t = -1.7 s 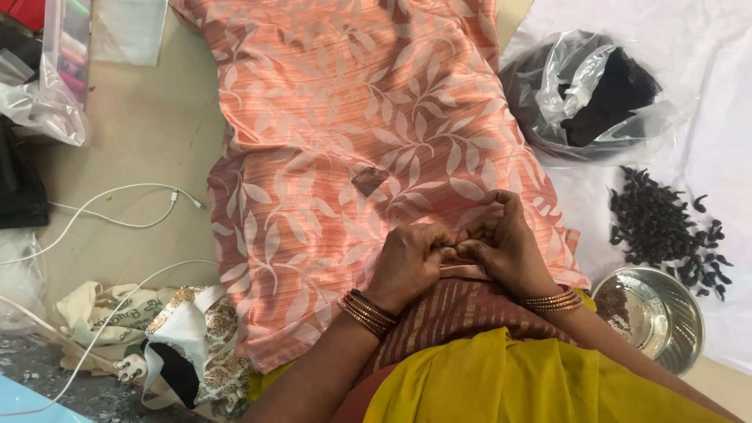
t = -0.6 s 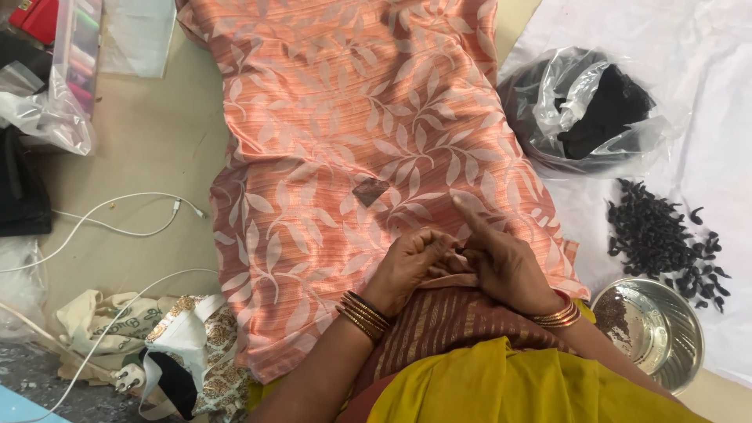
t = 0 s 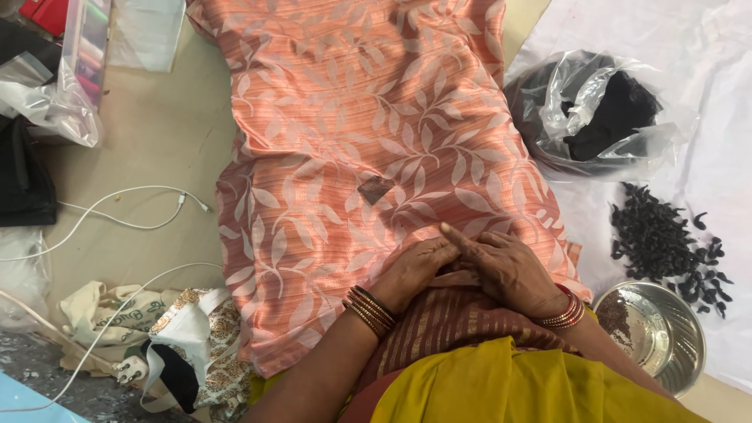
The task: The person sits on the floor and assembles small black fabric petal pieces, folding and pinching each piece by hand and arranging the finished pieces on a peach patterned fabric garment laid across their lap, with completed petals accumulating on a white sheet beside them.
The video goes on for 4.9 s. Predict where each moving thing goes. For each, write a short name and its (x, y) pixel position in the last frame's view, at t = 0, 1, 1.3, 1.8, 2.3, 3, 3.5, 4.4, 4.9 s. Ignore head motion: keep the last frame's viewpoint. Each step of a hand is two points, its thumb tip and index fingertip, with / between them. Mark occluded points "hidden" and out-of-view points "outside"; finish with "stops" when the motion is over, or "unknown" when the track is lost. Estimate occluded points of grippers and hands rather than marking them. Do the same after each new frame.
small folded black fabric petal: hidden (464, 246) (463, 245) (460, 245) (455, 243) (452, 245) (450, 247) (463, 227) (612, 205)
left hand: (456, 246)/(468, 256) (463, 256)/(457, 261) (463, 253)/(448, 259) (459, 255)/(452, 253) (451, 245)/(449, 250) (446, 243)/(440, 252) (448, 241)/(441, 248) (469, 260)/(457, 221) (442, 243)/(442, 238)
right hand: (471, 274)/(450, 220) (465, 262)/(458, 201) (463, 257)/(458, 201) (463, 256)/(457, 199) (463, 242)/(466, 192) (457, 262)/(463, 252) (460, 251)/(457, 247) (474, 245)/(464, 230) (614, 214)/(605, 220)

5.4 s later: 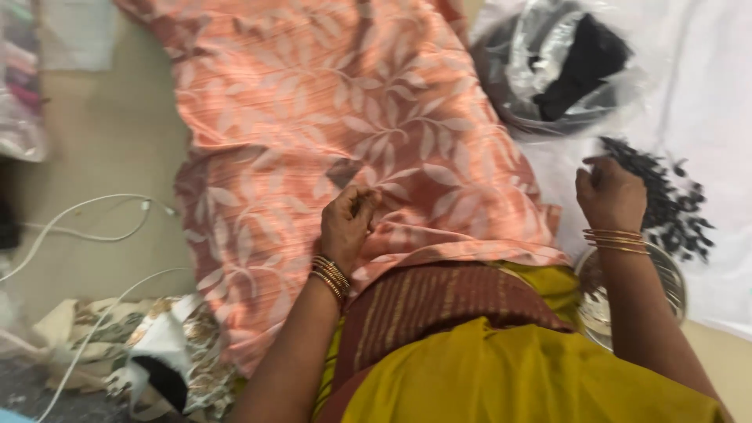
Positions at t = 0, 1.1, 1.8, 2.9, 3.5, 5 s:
sheer black fabric square: (342, 172) hidden (334, 195) (329, 193) (314, 187) (336, 192)
left hand: (379, 195)/(379, 198) (325, 180)/(339, 185) (333, 190)/(339, 184) (313, 175)/(331, 180) (304, 180)/(308, 177) (341, 189)/(345, 181)
right hand: (581, 173)/(588, 167) (354, 189)/(340, 181) (357, 187)/(334, 189) (358, 166)/(360, 164) (372, 168)/(369, 161) (595, 257)/(611, 237)

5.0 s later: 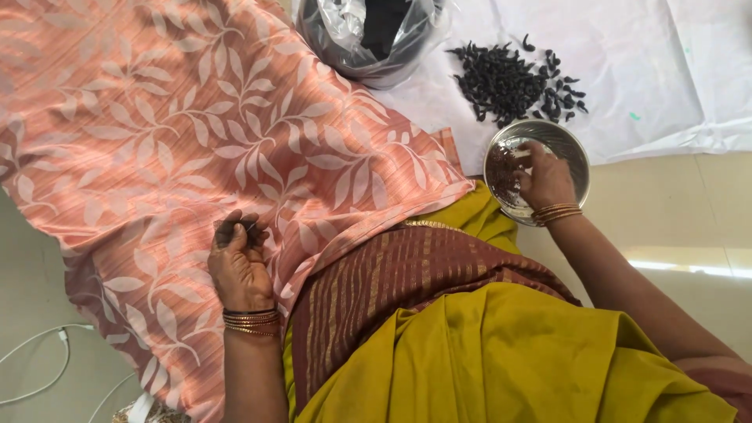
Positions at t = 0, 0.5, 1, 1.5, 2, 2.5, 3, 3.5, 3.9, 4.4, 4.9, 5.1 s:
sheer black fabric square: (233, 230) (231, 231) (238, 220) (242, 221) (252, 215) (251, 216) (260, 212) (267, 211) (218, 225) (216, 249) (223, 248) (225, 248)
left hand: (238, 225)/(238, 215) (239, 226)/(237, 215) (249, 222)/(235, 205) (255, 228)/(246, 205) (271, 219)/(266, 201) (281, 219)/(271, 198) (279, 220)/(274, 194) (281, 215)/(277, 194) (233, 224)/(223, 205) (231, 248)/(219, 226) (239, 247)/(230, 224) (241, 247)/(232, 223)
right hand: (515, 175)/(521, 149) (500, 172)/(504, 130) (507, 161)/(537, 141) (430, 107)/(438, 96) (251, 206)/(248, 175) (263, 213)/(252, 180) (275, 213)/(225, 187) (276, 212)/(231, 207) (245, 164)/(236, 157) (246, 205)/(225, 187) (250, 213)/(245, 210) (253, 191)/(242, 179)

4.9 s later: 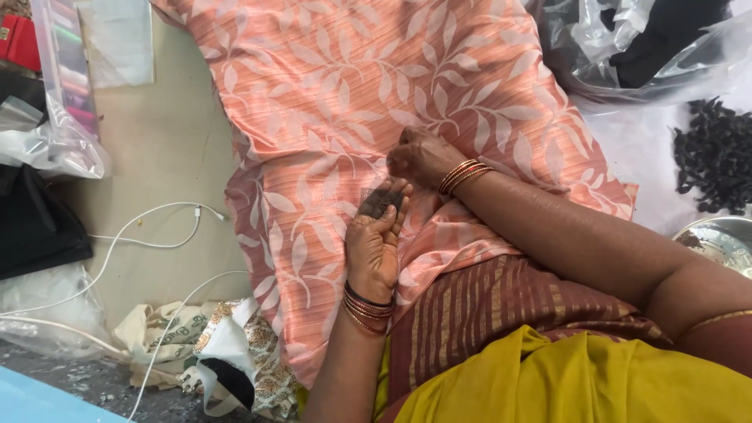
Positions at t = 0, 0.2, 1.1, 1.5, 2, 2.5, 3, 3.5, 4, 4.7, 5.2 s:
sheer black fabric square: (378, 202) (381, 203) (386, 199) (385, 199) (386, 202) (386, 201) (387, 200) (388, 192) stops
right hand: (397, 177)/(392, 172) (404, 157)/(399, 142) (393, 168)/(387, 146) (406, 159)/(406, 137) (425, 136)/(418, 125) (422, 140)/(418, 131) (400, 164)/(398, 141) (396, 154)/(394, 127) (419, 99)/(422, 90) (405, 139)/(388, 121) (407, 123)/(401, 91)

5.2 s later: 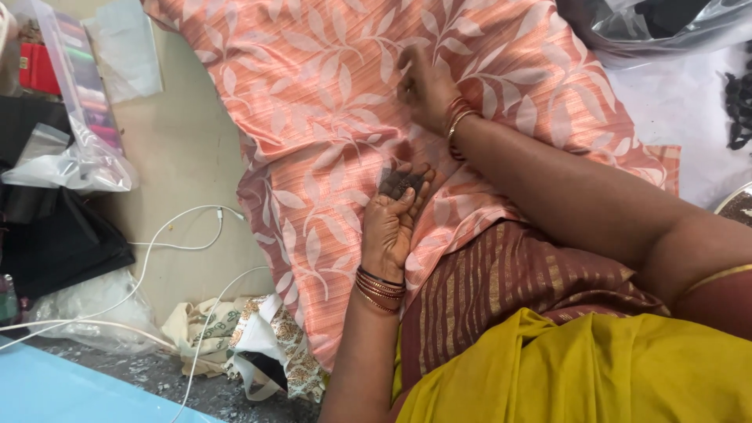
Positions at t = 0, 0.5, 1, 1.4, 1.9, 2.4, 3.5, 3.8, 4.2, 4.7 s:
left hand: (411, 190)/(409, 167) (411, 188)/(409, 165) (407, 189)/(410, 163) (408, 191)/(413, 168) (410, 194)/(418, 168) (409, 199)/(421, 174) (387, 180)/(411, 175) stops
right hand: (410, 105)/(401, 72) (397, 159)/(388, 135) (415, 155)/(404, 160) (428, 168)/(405, 181) (422, 179)/(408, 184) (423, 178)/(411, 184) (419, 176)/(412, 169) (414, 176)/(409, 169) (414, 173)/(408, 166) (418, 162)/(413, 158)

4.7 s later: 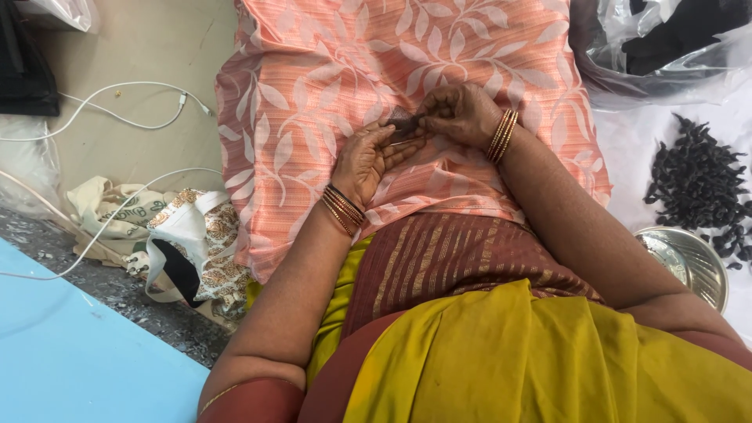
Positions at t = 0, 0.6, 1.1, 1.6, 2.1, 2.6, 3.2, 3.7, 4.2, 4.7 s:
left hand: (391, 126)/(406, 124) (392, 123)/(405, 121) (405, 134)/(407, 121) stops

